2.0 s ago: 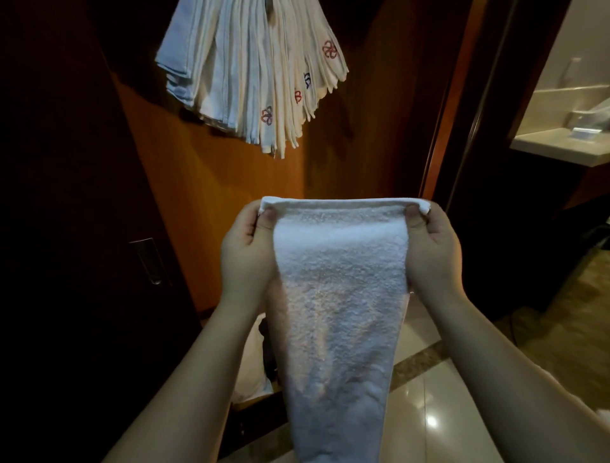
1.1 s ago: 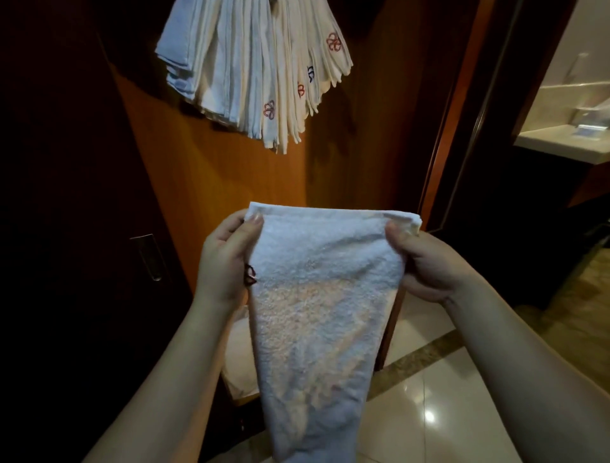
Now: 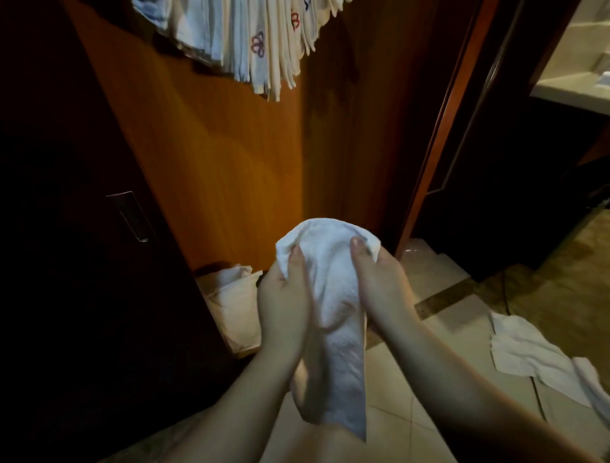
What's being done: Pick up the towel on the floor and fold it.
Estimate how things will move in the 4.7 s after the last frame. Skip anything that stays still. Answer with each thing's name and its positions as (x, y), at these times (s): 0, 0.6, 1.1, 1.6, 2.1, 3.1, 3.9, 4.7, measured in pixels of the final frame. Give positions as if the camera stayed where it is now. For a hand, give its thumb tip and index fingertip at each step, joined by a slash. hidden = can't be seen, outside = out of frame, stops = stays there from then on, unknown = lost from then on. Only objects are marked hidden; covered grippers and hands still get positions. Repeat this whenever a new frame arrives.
white towel with red flower: (334, 315) (322, 303) (323, 289) (323, 268) (313, 262) (330, 237) (330, 293) (343, 141)
left hand: (292, 248)/(308, 270) (319, 240)/(318, 227) (295, 224)/(325, 208) (319, 213)/(326, 192) (307, 156)/(304, 161) (295, 104)/(294, 107) (311, 164)/(298, 166) (349, 211)/(316, 169)
right hand: (353, 238)/(341, 244) (335, 238)/(310, 248) (324, 216)/(309, 210) (339, 152)/(316, 177) (340, 240)/(321, 242) (349, 245)/(324, 234) (351, 314)/(313, 298) (358, 102)/(337, 125)

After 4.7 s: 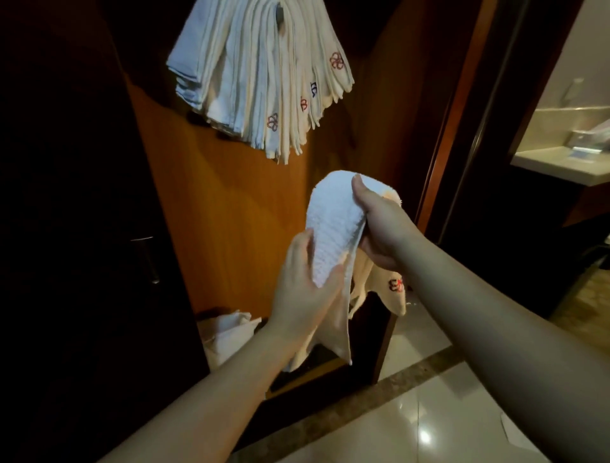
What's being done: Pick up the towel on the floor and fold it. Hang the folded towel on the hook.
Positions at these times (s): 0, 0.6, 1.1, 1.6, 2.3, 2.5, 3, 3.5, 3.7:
white towel with red flower: (338, 205) (377, 188) (372, 181) (362, 210) (353, 189) (342, 183) (305, 131) (300, 74) (288, 82)
left hand: (343, 263)/(316, 226) (254, 287)/(260, 284) (221, 221)/(218, 206) (218, 258)/(225, 254) (249, 315)/(249, 295) (266, 320)/(260, 301) (301, 203)/(320, 194) (282, 110)/(290, 134) (231, 81)/(243, 111)
right hand: (350, 176)/(334, 192) (411, 146)/(400, 171) (437, 154)/(421, 169) (426, 180)/(415, 190) (408, 161)/(386, 171) (389, 150)/(368, 163) (323, 96)/(311, 126) (326, 23)/(317, 63) (325, 40)/(338, 75)

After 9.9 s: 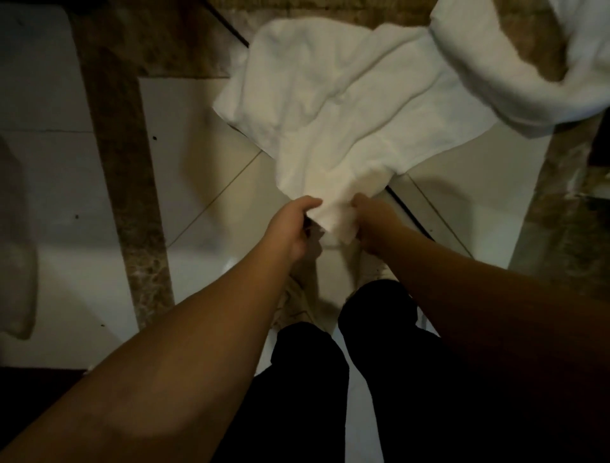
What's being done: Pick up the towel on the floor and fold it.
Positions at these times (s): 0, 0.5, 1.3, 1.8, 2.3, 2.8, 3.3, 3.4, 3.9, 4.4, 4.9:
plain white towel: (343, 115) (373, 101) hidden hidden hidden hidden hidden hidden hidden hidden hidden
left hand: (322, 206)/(326, 207) (379, 188)/(382, 164) unknown
right hand: (351, 202)/(349, 208) (463, 202)/(447, 194) unknown

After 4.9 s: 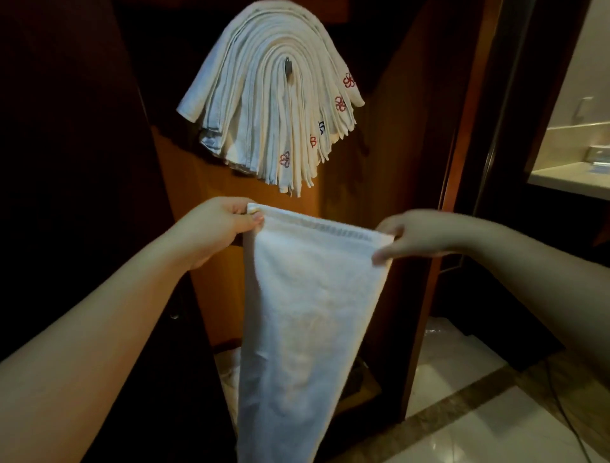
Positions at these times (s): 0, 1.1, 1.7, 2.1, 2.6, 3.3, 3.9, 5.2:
plain white towel: (303, 329) (351, 349) (324, 357) (324, 381) (319, 405) (337, 377) (357, 399) (328, 358)
left hand: (261, 215)/(273, 224) (272, 231)/(283, 234) (260, 269)/(273, 268) (291, 327)/(305, 324) (313, 330)/(317, 314) (311, 301)/(309, 277) (323, 307)/(310, 308) (309, 262)/(304, 263)
right hand: (370, 260)/(372, 252) (396, 255)/(371, 252) (356, 261)/(347, 268) (336, 321)/(324, 318) (325, 320)/(303, 323) (352, 287)/(338, 311) (358, 296)/(372, 325) (362, 314)/(337, 326)

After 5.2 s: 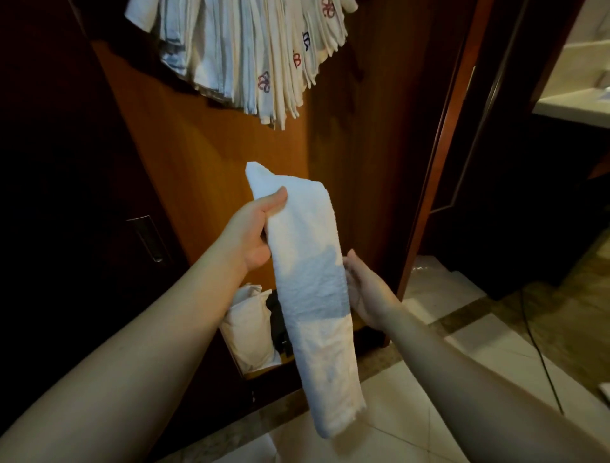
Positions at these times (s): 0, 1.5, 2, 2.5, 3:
plain white towel: (313, 291) (323, 304) (340, 242) (355, 209) (338, 138)
left hand: (290, 194)/(286, 197) (287, 170)/(288, 183) (298, 217)/(345, 237) (329, 285)/(335, 270) (279, 210)/(286, 209)
right hand: (348, 248)/(323, 261) (329, 303)/(315, 299) (376, 159)/(338, 170) (400, 92)/(352, 113) (361, 39)/(332, 83)

